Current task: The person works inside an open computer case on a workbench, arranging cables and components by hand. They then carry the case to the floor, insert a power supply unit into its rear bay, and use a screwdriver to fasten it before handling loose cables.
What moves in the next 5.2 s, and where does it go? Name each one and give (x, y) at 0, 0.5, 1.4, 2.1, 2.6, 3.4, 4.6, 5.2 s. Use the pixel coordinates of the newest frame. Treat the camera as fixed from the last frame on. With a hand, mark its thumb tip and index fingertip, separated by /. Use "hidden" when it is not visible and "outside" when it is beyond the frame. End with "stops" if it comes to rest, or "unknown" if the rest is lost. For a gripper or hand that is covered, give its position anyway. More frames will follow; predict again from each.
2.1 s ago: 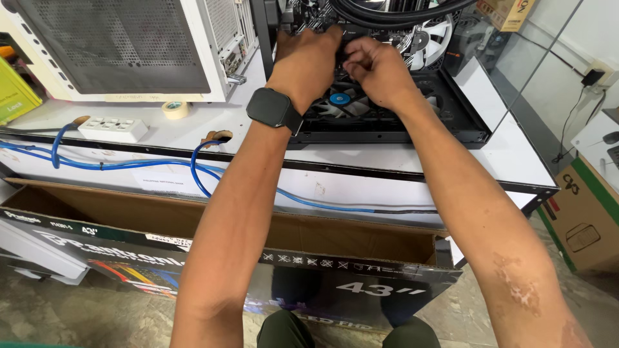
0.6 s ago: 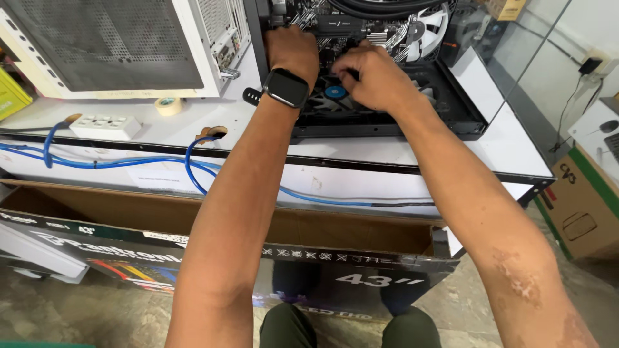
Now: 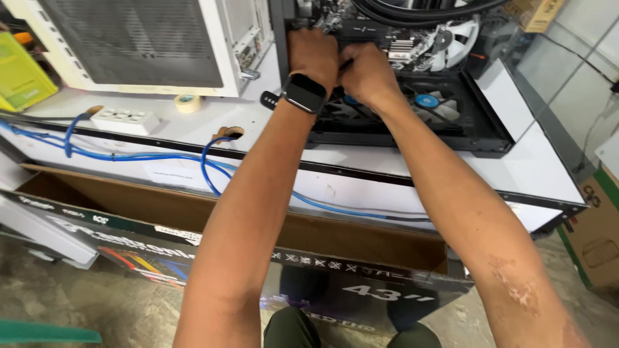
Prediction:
left hand: (333, 78)/(323, 54) (333, 75)/(324, 61) (336, 74)/(324, 55) (337, 63)/(327, 36) (341, 42)/(325, 22) (342, 50)/(315, 21) (341, 68)/(332, 52) (351, 39)/(344, 26)
right hand: (339, 80)/(338, 69) (338, 73)/(345, 66) (343, 74)/(349, 65) (340, 76)/(341, 63) (332, 69)/(346, 51) (331, 71)/(334, 61) (349, 74)/(342, 68) (361, 62)/(352, 56)

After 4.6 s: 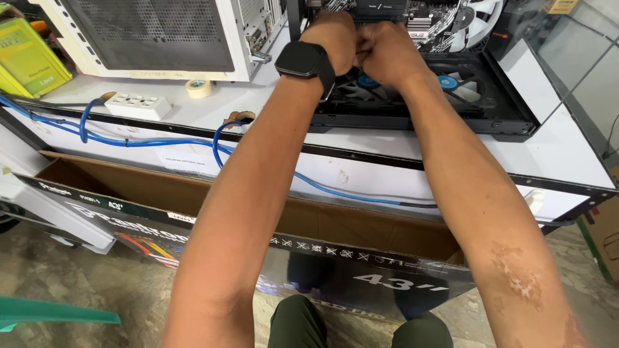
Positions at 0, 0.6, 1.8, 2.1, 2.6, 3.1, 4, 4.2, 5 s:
left hand: (353, 51)/(345, 35) (364, 20)/(357, 6) (335, 60)/(340, 29) (343, 48)/(337, 27) (341, 40)/(341, 30) (342, 37)/(343, 22) (335, 29)/(332, 16) (339, 26)/(335, 2) (342, 43)/(334, 24)
right hand: (362, 58)/(355, 51) (375, 44)/(366, 38) (351, 67)/(351, 57) (340, 66)/(346, 48) (348, 62)/(349, 43) (345, 57)/(351, 43) (355, 66)/(350, 53) (354, 62)/(356, 51) (369, 59)/(352, 46)

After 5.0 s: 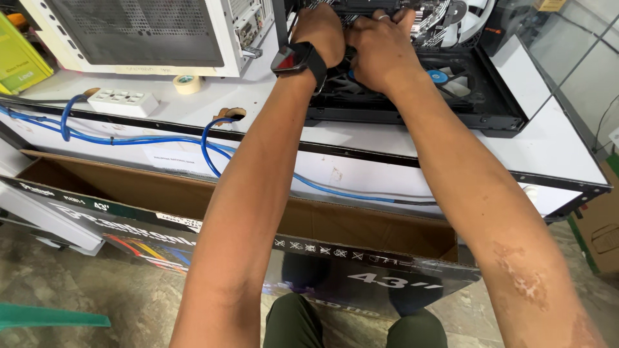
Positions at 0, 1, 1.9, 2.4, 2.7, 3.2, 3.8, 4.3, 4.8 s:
bundle of thin black cables: (349, 56) (351, 53) (366, 39) (373, 52) hidden hidden hidden hidden hidden
small black metal bracket: hidden hidden hidden (318, 91) (318, 91) (310, 83) (309, 48) (307, 70) (306, 85)
left hand: (335, 38)/(327, 19) (339, 49)/(330, 41) (348, 42)/(339, 18) (280, 44)/(267, 25) (279, 43)/(274, 33) (281, 43)/(277, 36) (282, 47)/(280, 39) (276, 43)/(285, 54) (277, 44)/(284, 54)
right hand: (362, 55)/(344, 41) (356, 54)/(349, 52) (358, 49)/(361, 43) (363, 73)/(371, 58) (347, 96)/(322, 83) (323, 81)/(307, 71) (326, 35)/(316, 24) (319, 79)/(336, 71) (309, 105)/(302, 83)

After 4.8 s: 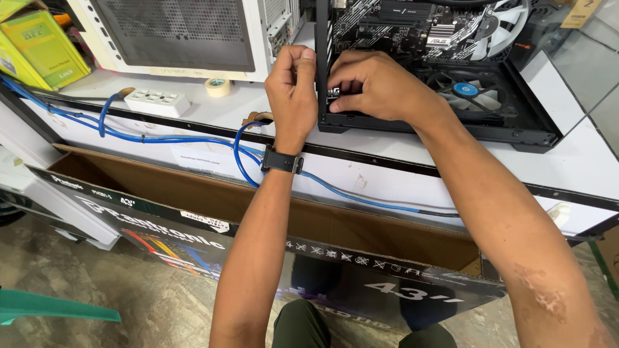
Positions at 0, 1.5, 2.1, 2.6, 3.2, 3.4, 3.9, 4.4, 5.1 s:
bundle of thin black cables: hidden (392, 53) (419, 53) (447, 45) (438, 56) (441, 56) (427, 56) (419, 46) (423, 59)
left hand: (308, 52)/(313, 62) (306, 52)/(310, 60) (305, 55)/(307, 64) (311, 62)/(307, 60) (337, 91)/(346, 89) (383, 83)/(398, 70) (401, 69)/(418, 53) (412, 57)/(418, 54) (371, 44)/(391, 30)
right hand: (334, 112)/(328, 91) (405, 55)/(403, 50) (405, 65)/(397, 52) (451, 43)/(445, 38) (443, 69)/(442, 57) (442, 69)/(448, 55) (429, 70)/(429, 51) (421, 49)/(415, 34) (428, 51)/(422, 62)

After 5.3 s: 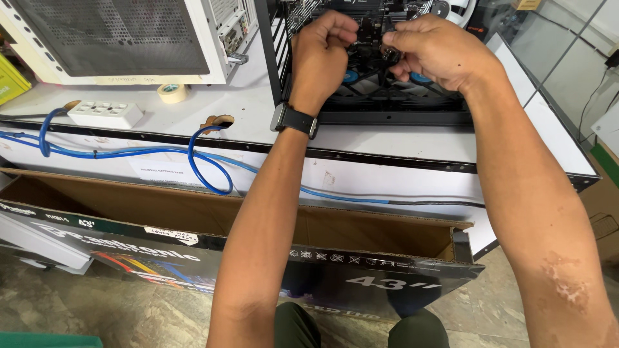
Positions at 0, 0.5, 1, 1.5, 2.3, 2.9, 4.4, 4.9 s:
bundle of thin black cables: (383, 48) (379, 48) (381, 46) (383, 37) (400, 37) hidden hidden hidden
left hand: (333, 44)/(354, 28) (350, 63)/(366, 50) (360, 66)/(374, 44) (351, 36)/(349, 2) (353, 39)/(361, 23) (369, 24)/(382, 42) (373, 152)/(378, 119) (388, 206)/(368, 164)
right hand: (386, 38)/(382, 51) (398, 11)/(390, 32) (410, 10)/(410, 12) (402, 10)/(406, 10) outside/(413, 16) (405, 141)/(389, 76) (382, 181)/(395, 133) (409, 242)/(404, 197)

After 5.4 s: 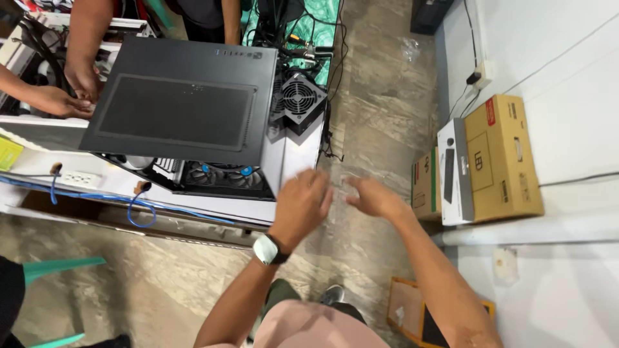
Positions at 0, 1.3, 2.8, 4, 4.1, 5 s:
black computer case: (189, 114) (186, 126) (186, 148) (208, 122) (207, 129) (189, 177)
black power supply unit: (299, 101) (299, 101) (299, 101) (299, 101) (299, 101) (283, 132)
left hand: (330, 192)/(326, 177) (266, 116)/(238, 120) (261, 139)/(232, 131) (249, 162)/(227, 140) (247, 166)/(224, 144) (242, 227)/(232, 233)
right hand: (345, 200)/(346, 181) (237, 94)/(209, 86) (217, 108)/(187, 108) (244, 89)/(221, 85) (249, 96)/(228, 95) (311, 148)/(268, 134)

